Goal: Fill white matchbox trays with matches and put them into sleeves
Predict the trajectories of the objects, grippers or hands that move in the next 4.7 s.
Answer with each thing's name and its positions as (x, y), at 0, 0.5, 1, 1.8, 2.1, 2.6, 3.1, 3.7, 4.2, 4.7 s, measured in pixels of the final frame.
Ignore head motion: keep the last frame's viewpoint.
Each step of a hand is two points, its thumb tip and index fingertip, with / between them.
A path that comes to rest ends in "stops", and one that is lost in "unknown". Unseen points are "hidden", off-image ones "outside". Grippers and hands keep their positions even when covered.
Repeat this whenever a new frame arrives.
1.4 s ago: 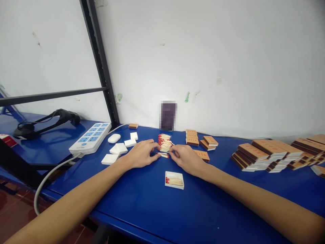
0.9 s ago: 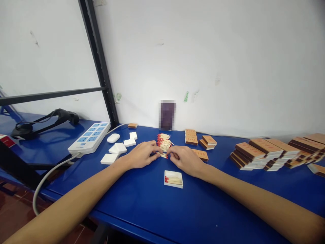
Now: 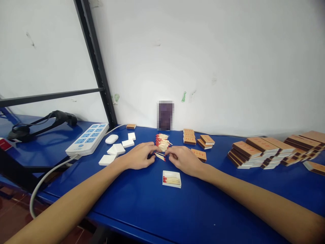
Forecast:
left hand: (154, 155)/(162, 153) (155, 153)/(154, 154) (155, 153)/(155, 155) (156, 153)/(156, 156) (155, 151)/(155, 153) (154, 151)/(156, 152) (153, 156)/(156, 155) (154, 152)/(152, 155) (154, 156)/(154, 158) (155, 162)/(160, 162)
right hand: (171, 155)/(165, 157) (167, 156)/(164, 158) (166, 156)/(165, 160) (167, 157)/(165, 161) (167, 156)/(166, 160) (168, 157)/(165, 160) (168, 159)/(164, 161) (166, 159)/(163, 160) (167, 160)/(165, 164) (165, 163)/(161, 165)

